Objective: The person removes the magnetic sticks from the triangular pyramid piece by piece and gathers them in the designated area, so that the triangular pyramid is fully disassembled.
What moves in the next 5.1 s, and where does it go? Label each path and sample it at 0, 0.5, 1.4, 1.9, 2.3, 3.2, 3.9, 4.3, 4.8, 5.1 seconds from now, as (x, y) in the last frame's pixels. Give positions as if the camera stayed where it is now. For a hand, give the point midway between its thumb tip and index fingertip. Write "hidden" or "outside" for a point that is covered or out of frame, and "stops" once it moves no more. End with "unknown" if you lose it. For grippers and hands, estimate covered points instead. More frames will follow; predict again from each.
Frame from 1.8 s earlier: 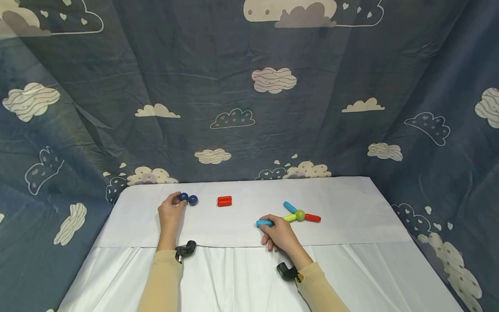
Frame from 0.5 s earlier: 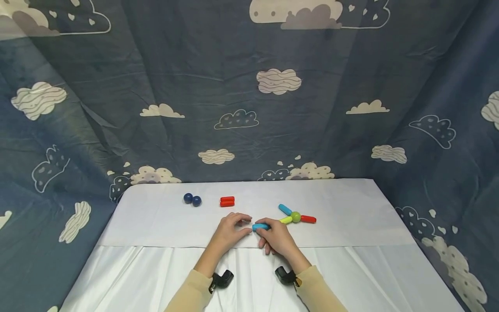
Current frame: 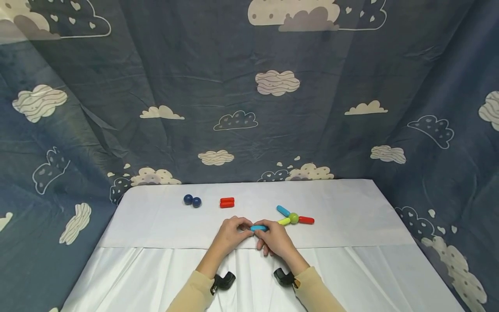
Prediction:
light blue magnetic stick: (258, 228) (256, 226) (255, 226) (255, 226) (254, 225) (225, 209) stops
dark blue ball: hidden (270, 224) (268, 225) (267, 225) (269, 224) (268, 224) (267, 225) (261, 226) (262, 228) (258, 230)
red magnetic stick: (306, 220) (305, 221) (304, 223) (305, 223) (306, 225) (306, 225) (306, 225) (300, 228) (302, 228) (297, 229)
yellow-green magnetic stick: (283, 222) (278, 223) (276, 224) (276, 224) (278, 223) (278, 223) (277, 224) (272, 225) (274, 226) (269, 227)
left hand: (261, 227) (258, 226) (258, 224) (258, 224) (256, 223) (229, 208) (248, 214) (265, 226) stops
right hand: (261, 227) (270, 223) (271, 225) (271, 225) (273, 223) (273, 223) (271, 223) (269, 223) (274, 226) (270, 228)

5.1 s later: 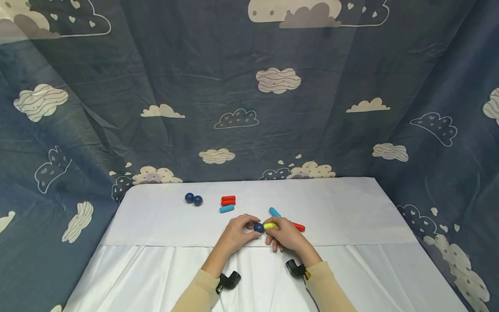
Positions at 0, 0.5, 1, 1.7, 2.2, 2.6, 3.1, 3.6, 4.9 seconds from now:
dark blue ball: (259, 228) (259, 228) (261, 231) (220, 206) (188, 202) (185, 205) (187, 206) hidden (189, 207)
light blue magnetic stick: (275, 213) (273, 213) (276, 212) (275, 212) (275, 212) (275, 212) (275, 212) (272, 212) (256, 229)
red magnetic stick: (299, 227) (298, 226) (299, 225) (299, 226) (299, 226) (299, 226) (299, 226) (296, 224) (270, 211)
yellow-green magnetic stick: (271, 225) (270, 225) (272, 224) (272, 225) (271, 224) (272, 224) (272, 224) (272, 224) (270, 236)
left hand: (268, 225) (268, 226) (270, 229) (229, 205) (197, 201) (191, 205) (189, 203) (214, 200) (260, 229)

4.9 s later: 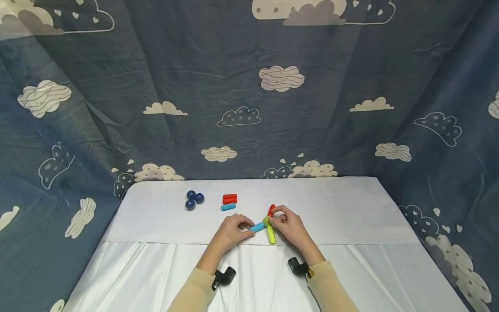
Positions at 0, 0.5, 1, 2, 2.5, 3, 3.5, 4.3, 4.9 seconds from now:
light blue magnetic stick: (257, 227) (256, 226) (255, 224) (248, 218) (231, 212) stops
red magnetic stick: (271, 210) (272, 210) (270, 212) (270, 212) (271, 212) (271, 212) (261, 215) (249, 225) (252, 225)
lime green ball: (267, 221) (269, 223) (267, 225) (267, 225) (268, 225) (268, 226) (265, 226) (262, 230) (265, 224)
left hand: (262, 227) (261, 225) (259, 221) (251, 217) (234, 210) (233, 209) (252, 216) (256, 223) (257, 223)
right hand: (276, 216) (274, 220) (272, 224) (273, 224) (273, 224) (273, 224) (270, 224) (268, 229) (272, 225)

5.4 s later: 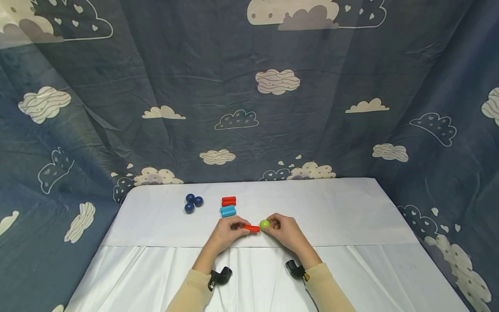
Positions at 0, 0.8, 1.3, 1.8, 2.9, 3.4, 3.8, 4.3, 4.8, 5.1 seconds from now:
red magnetic stick: (252, 229) (240, 218) (229, 216) stops
lime green ball: (265, 224) (265, 225) (264, 225) (264, 225) (255, 230) (252, 227) (251, 224) (252, 226) (253, 225) (240, 213)
yellow-green magnetic stick: hidden hidden hidden hidden (267, 229) (266, 226) (265, 222) (264, 222) (269, 217) (269, 218)
left hand: (258, 227) (245, 218) (235, 215) (234, 214) (262, 230) (260, 226) (258, 222) (259, 224) (260, 224) (248, 212)

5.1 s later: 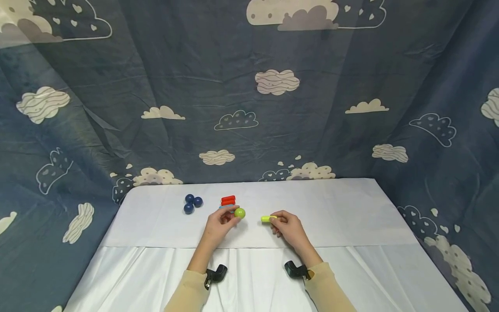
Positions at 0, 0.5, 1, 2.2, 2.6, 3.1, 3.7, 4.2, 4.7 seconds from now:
dark blue ball: (189, 208) (189, 208) (189, 208) (189, 208) (189, 208) (189, 208) (218, 231) (210, 225) (203, 223)
red magnetic stick: (228, 219) (228, 219) (228, 219) (228, 219) (228, 219) (228, 219) (231, 229) (265, 240) (265, 240)
lime green ball: (239, 213) (211, 202) (187, 199) (185, 207) stops
left hand: (247, 212) (219, 201) (194, 198) (192, 206) (191, 205) (207, 202) (232, 230) (227, 225) (221, 218)

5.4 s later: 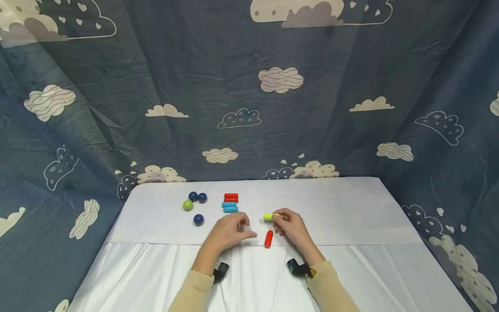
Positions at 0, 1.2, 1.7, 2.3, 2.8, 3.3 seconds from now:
red magnetic stick: (268, 238) (234, 218) stops
yellow-green magnetic stick: (271, 217) (271, 216) (271, 216) (261, 218) (240, 223) (232, 222)
left hand: (259, 229) (237, 218) (246, 214) (262, 219) (243, 222) (234, 221)
right hand: (280, 215) (280, 215) (279, 214) (270, 216) (253, 223) (245, 221)

